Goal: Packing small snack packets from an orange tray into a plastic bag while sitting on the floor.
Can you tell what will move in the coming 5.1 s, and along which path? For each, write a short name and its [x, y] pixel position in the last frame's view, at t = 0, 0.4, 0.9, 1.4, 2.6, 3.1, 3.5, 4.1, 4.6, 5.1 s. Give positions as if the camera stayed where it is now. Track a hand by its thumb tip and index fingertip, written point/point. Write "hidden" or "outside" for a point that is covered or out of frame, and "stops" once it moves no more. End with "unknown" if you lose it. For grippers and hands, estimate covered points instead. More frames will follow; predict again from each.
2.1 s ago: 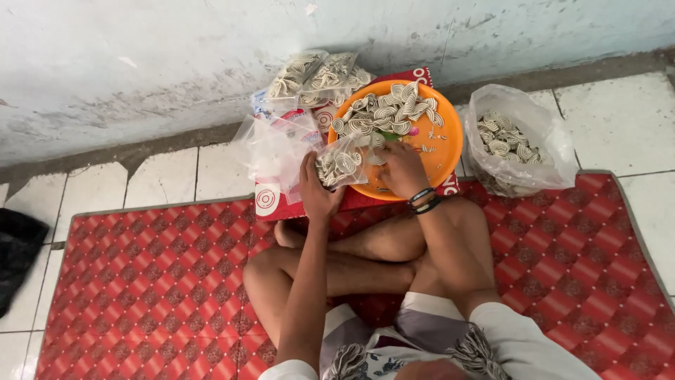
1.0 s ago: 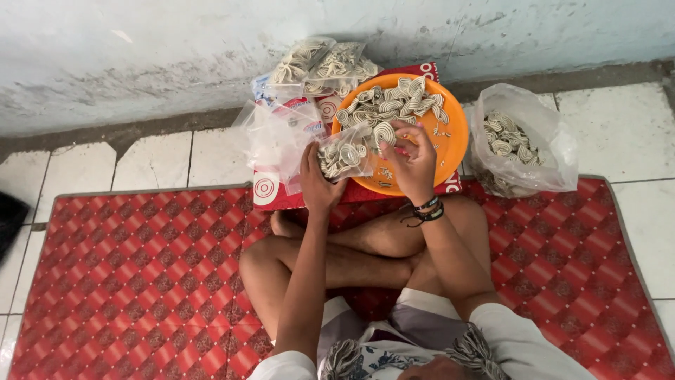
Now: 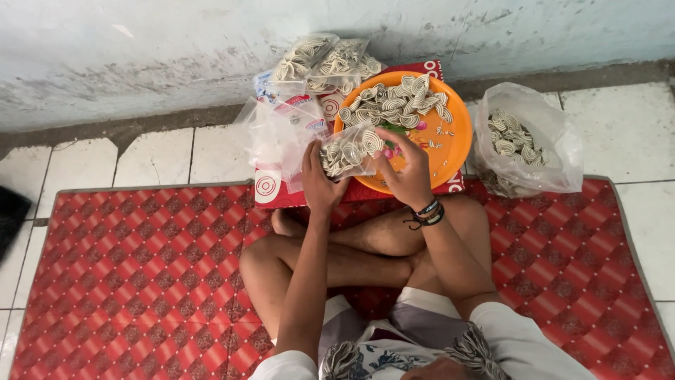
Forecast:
small spiral-striped cracker: hidden hidden hidden hidden hidden hidden hidden hidden [394, 156] [383, 144]
right hand: [376, 151]/[375, 129] [382, 149]/[376, 132] [395, 137]/[397, 129] [416, 134]/[422, 138] [378, 150]/[371, 140] [379, 153]/[369, 152] [367, 169]/[360, 166] [383, 149]/[394, 131] [389, 165]/[390, 144] [382, 154]/[388, 135]

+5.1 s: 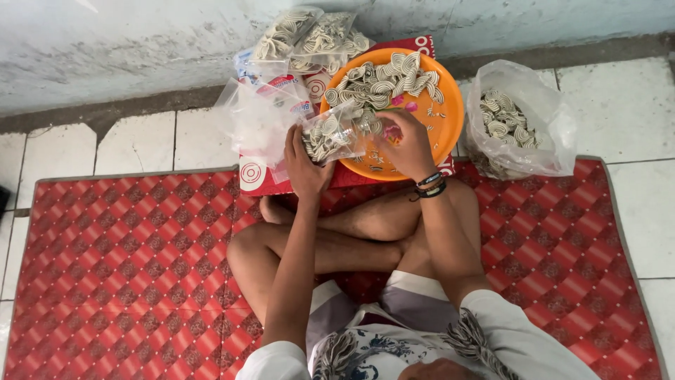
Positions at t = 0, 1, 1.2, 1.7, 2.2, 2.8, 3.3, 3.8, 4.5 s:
small spiral-striped cracker: [370, 125] [361, 138] [356, 139] [354, 143] [347, 146] hidden hidden hidden hidden
right hand: [369, 136]/[376, 115] [368, 133]/[362, 126] [363, 138]/[361, 126] [363, 139]/[360, 128] [362, 141]/[350, 132] [338, 175]/[339, 152] [342, 158]/[343, 138] [344, 169]/[341, 140] [407, 114]/[415, 92]

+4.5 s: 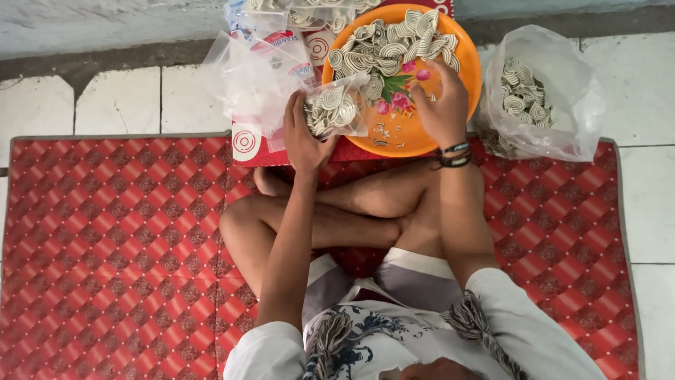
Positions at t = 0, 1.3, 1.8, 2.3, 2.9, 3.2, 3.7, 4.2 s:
small clear plastic bag of striped crackers: [336, 108] [347, 102] [351, 101] [354, 100] [354, 102] stops
small bunch of striped crackers: [444, 49] [419, 68] [407, 76] [371, 91] [360, 103] [357, 110] stops
left hand: [345, 127]/[304, 94] [355, 126]/[313, 92] [358, 123]/[316, 90] stops
right hand: [415, 87]/[425, 62] [431, 77]/[434, 70] [417, 68]/[418, 62] [380, 92]/[388, 80] [382, 96]/[381, 91] [378, 96]/[372, 92] [380, 98]/[380, 91] [381, 96]/[376, 86]

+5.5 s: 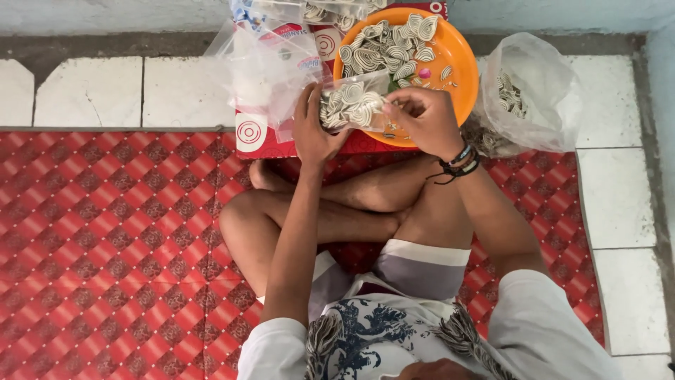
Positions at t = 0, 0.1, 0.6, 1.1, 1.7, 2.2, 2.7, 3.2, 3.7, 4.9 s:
right hand: [389, 106]/[388, 101] [388, 109]/[384, 103] [375, 110]/[374, 107] [378, 106]/[373, 101] [379, 99]/[379, 94] [378, 103]/[368, 99] [376, 118]/[372, 105] [378, 108]/[376, 98] [382, 105]/[387, 97] [374, 115]/[362, 105]

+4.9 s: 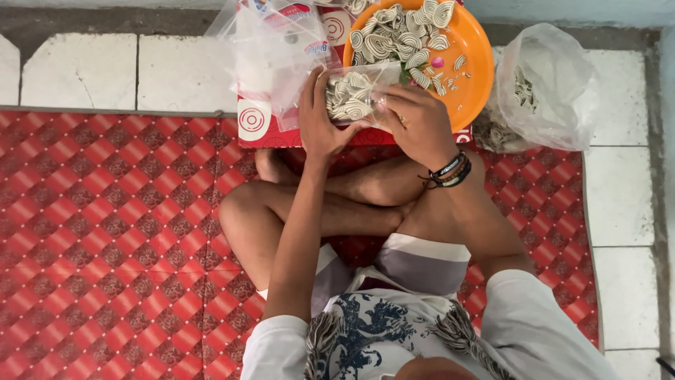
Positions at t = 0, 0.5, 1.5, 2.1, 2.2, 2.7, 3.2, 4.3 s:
right hand: [386, 107]/[374, 96] [394, 108]/[388, 98] [405, 92]/[399, 77] [458, 80]/[456, 71] [446, 86]/[449, 80] [380, 115]/[385, 95] [381, 103]/[390, 102] [398, 88]/[399, 77]

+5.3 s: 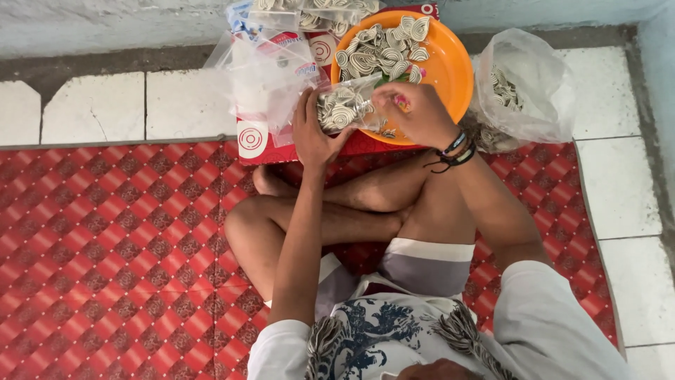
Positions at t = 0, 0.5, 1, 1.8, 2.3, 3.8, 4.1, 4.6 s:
curved striped cracker: [415, 75] [415, 75] [415, 75] [415, 75] [402, 100] stops
right hand: [383, 98]/[374, 94] [403, 99]/[407, 81] [367, 105]/[371, 93] [370, 120]/[375, 118] [409, 96]/[407, 83] [378, 118]/[381, 116] [395, 93]/[397, 85] [377, 100]/[373, 102]

